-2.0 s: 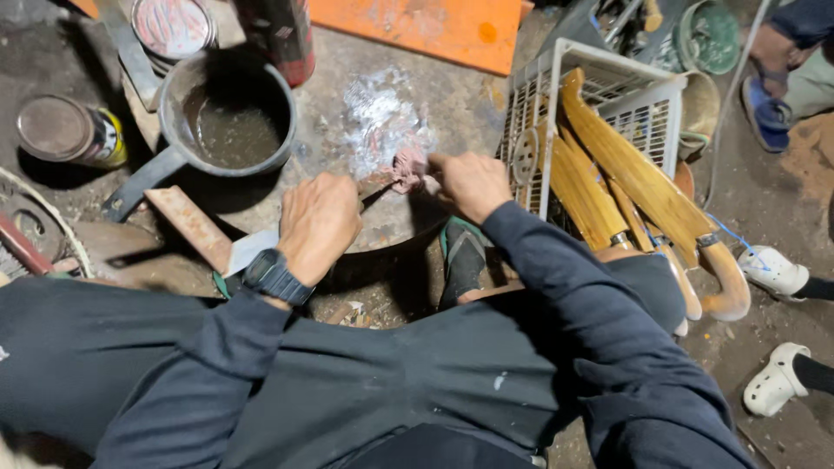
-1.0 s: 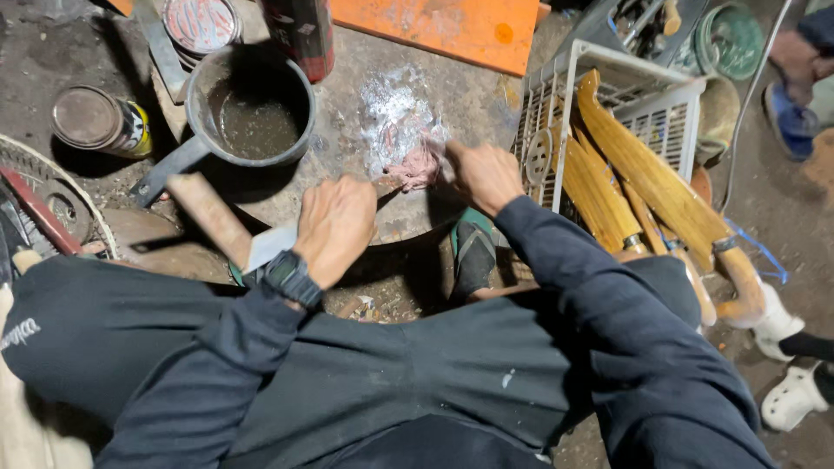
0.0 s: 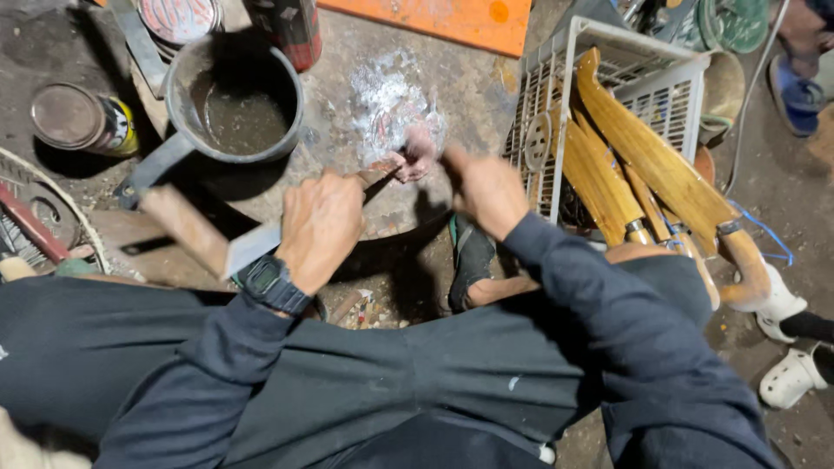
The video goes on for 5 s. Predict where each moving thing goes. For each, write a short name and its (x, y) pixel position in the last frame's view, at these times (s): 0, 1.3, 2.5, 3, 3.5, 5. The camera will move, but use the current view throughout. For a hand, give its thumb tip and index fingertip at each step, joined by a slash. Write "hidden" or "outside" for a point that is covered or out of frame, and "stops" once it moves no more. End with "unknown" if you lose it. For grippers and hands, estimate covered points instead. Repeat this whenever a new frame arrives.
L-shaped metal try square: (257, 242) (263, 244) (259, 241) (267, 230) (269, 227) (277, 228)
small metal spatula: (431, 147) (443, 178) (430, 161) (435, 171) (450, 169) (418, 150)
left hand: (344, 199)/(347, 200) (362, 192)/(371, 184) (346, 202)/(345, 212) (350, 191)/(350, 194) (355, 199)/(350, 202) (357, 186)/(354, 197)
right hand: (461, 185)/(452, 158) (471, 202)/(457, 181) (459, 180)/(438, 159) (466, 191)/(447, 172) (474, 187)/(462, 166) (455, 185)/(447, 159)

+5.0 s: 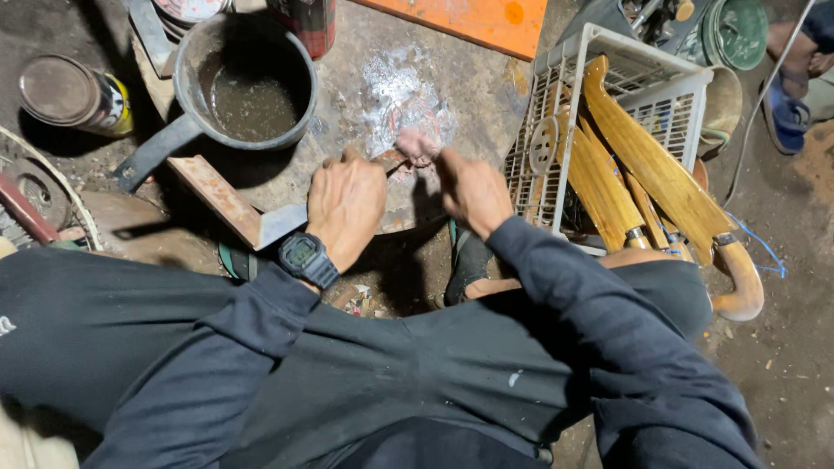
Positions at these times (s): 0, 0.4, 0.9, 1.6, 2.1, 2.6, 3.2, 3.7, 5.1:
small metal spatula: (427, 150) (429, 149) (442, 184) (439, 170) (446, 148) (433, 179) (437, 134) (428, 173) (458, 158)
lump of pink putty: (413, 147) (414, 147) (422, 157) (422, 153) (423, 154) (419, 158) (422, 136) (416, 164) (425, 150)

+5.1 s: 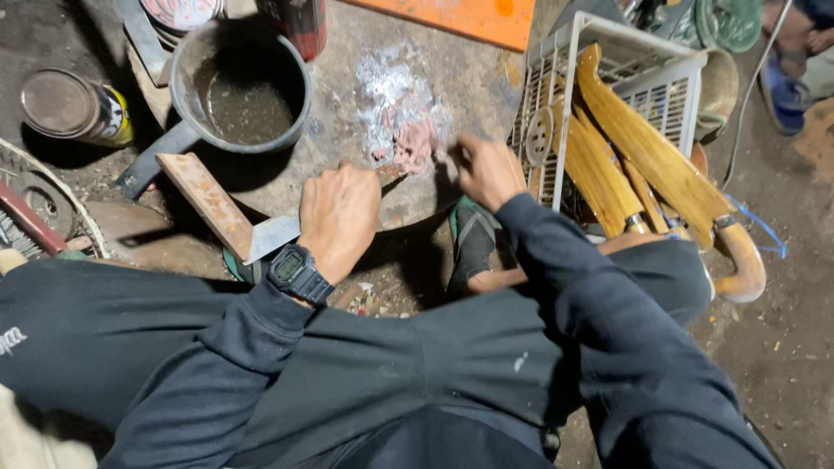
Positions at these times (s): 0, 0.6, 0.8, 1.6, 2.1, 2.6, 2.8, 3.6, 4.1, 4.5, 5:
L-shaped metal try square: (276, 233) (252, 232) (256, 226) (268, 224) (257, 207) (273, 212) (247, 213) (282, 243) (285, 239) (271, 238) (277, 234)
small metal spatula: (446, 152) (422, 152) (438, 165) (429, 172) (439, 173) (429, 149) (436, 175) (439, 173) (424, 156) (416, 150) (425, 167)
lump of pink putty: (412, 146) (400, 153) (410, 155) (410, 157) (412, 160) (410, 151) (416, 159) (407, 160) (402, 159) (407, 156) (405, 152)
left hand: (357, 194)/(357, 200) (332, 188)/(332, 193) (338, 189)/(339, 189) (359, 191)/(357, 196) (345, 178)/(343, 182) (355, 183)/(356, 188) (342, 178)/(344, 185) (361, 197)/(361, 203) (362, 199)/(362, 202) (353, 200)/(354, 197) (359, 197)/(359, 198)
right hand: (458, 169)/(452, 162) (443, 172)/(437, 153) (452, 188)/(439, 166) (460, 192)/(444, 167) (467, 198)/(454, 175) (466, 186)/(447, 152) (463, 195)/(443, 175) (451, 179)/(457, 172) (455, 184)/(449, 168) (439, 173)/(439, 155) (457, 188)/(442, 165)

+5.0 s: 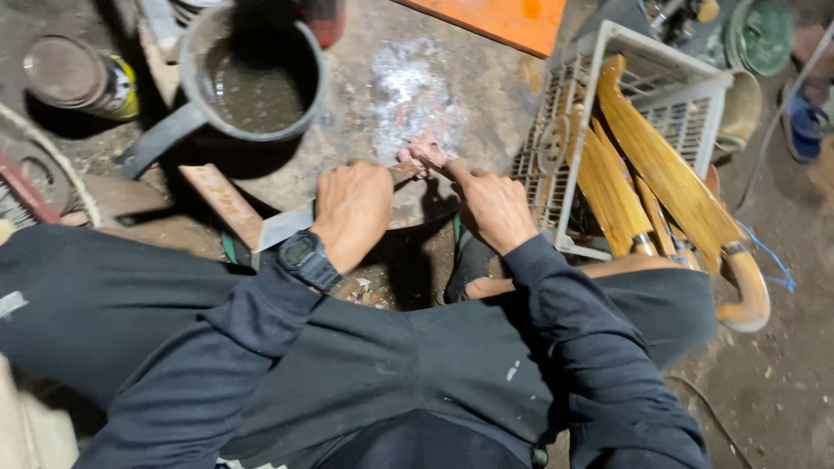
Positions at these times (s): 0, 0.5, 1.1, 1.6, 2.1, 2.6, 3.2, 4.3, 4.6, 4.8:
L-shaped metal try square: (287, 225) (288, 232) (269, 216) (289, 239) (294, 204) (291, 229) (282, 224) stops
small metal spatula: (440, 169) (454, 163) (460, 148) (443, 145) (446, 157) (442, 172) (455, 182) (463, 154) (464, 150) (439, 186)
left hand: (372, 194)/(372, 196) (372, 194)/(375, 193) (365, 181)/(364, 187) (375, 189)/(376, 190) (374, 172)/(373, 174) (375, 188)/(375, 189) (367, 183)/(373, 183) (370, 189)/(371, 194) stops
right hand: (470, 193)/(458, 169) (465, 171)/(470, 166) (470, 167)/(474, 161) (468, 168)/(466, 154) (482, 183)/(474, 167) (465, 186)/(462, 177) (462, 191)/(460, 173) (478, 172)/(479, 160) (473, 174)/(478, 170) (467, 190)/(459, 164)

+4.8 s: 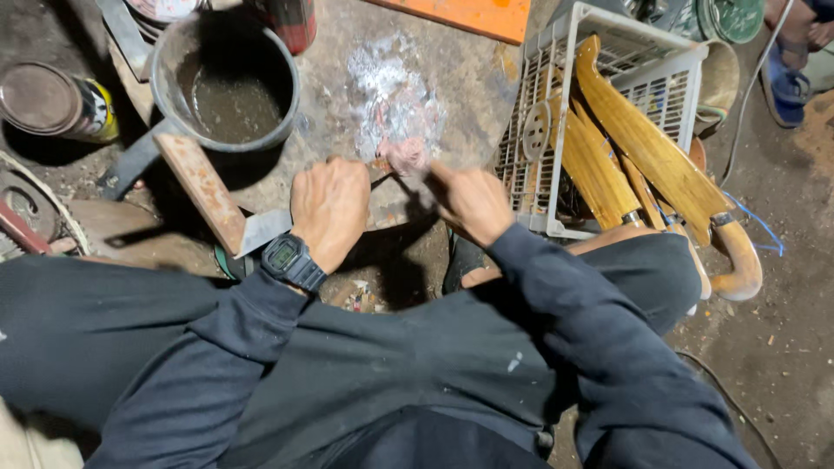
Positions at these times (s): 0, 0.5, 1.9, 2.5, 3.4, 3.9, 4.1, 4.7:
L-shaped metal try square: (267, 227) (262, 227) (256, 205) (257, 232) (237, 205) (247, 200) stops
small metal spatula: (422, 180) (437, 160) (435, 159) (424, 147) (424, 140) (419, 165) (431, 132) (426, 148)
left hand: (353, 185)/(353, 193) (351, 187)/(350, 192) (343, 168)/(344, 172) (347, 199)/(340, 188) (334, 186)/(339, 173) (337, 191)/(341, 185) (335, 186)/(339, 177) (338, 200)/(342, 192)
right hand: (451, 181)/(441, 156) (446, 167)/(447, 160) (454, 184)/(446, 162) (449, 183)/(445, 165) (456, 166)/(453, 153) (456, 171)/(442, 152) (461, 161)/(454, 147) (457, 174)/(449, 159)

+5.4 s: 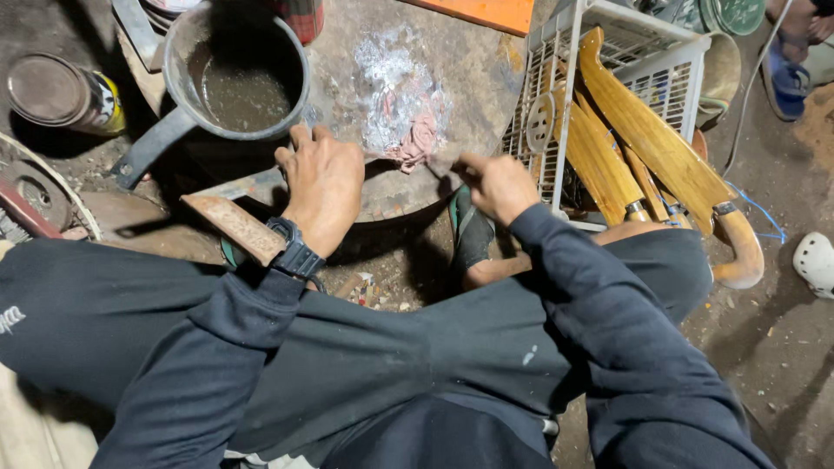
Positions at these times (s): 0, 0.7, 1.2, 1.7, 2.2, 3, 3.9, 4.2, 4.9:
L-shaped metal try square: (250, 184) (221, 183) (269, 182) (248, 174) (256, 186) (245, 194) (256, 199) (259, 201) (257, 178)
small metal spatula: (442, 167) (437, 146) (438, 121) (453, 148) (438, 130) (437, 143) (441, 140) (441, 156) (438, 110)
lump of pink putty: (416, 143) (413, 143) (420, 134) (418, 141) (419, 144) (414, 142) (417, 148) (419, 145) (415, 125)
left hand: (340, 180)/(346, 168) (327, 166)/(341, 147) (356, 176)/(359, 171) (341, 178)/(345, 167) (351, 180)/(355, 176) (335, 181)/(351, 162) (348, 190)/(347, 187) (347, 190)/(348, 187) (350, 175)/(352, 168)
right hand: (470, 178)/(456, 157) (465, 170)/(452, 147) (465, 141)/(461, 121) (465, 155)/(461, 147) (464, 156)/(462, 145) (465, 169)/(453, 156) (465, 166)/(460, 156) (464, 168)/(454, 156) (467, 144)/(462, 130)

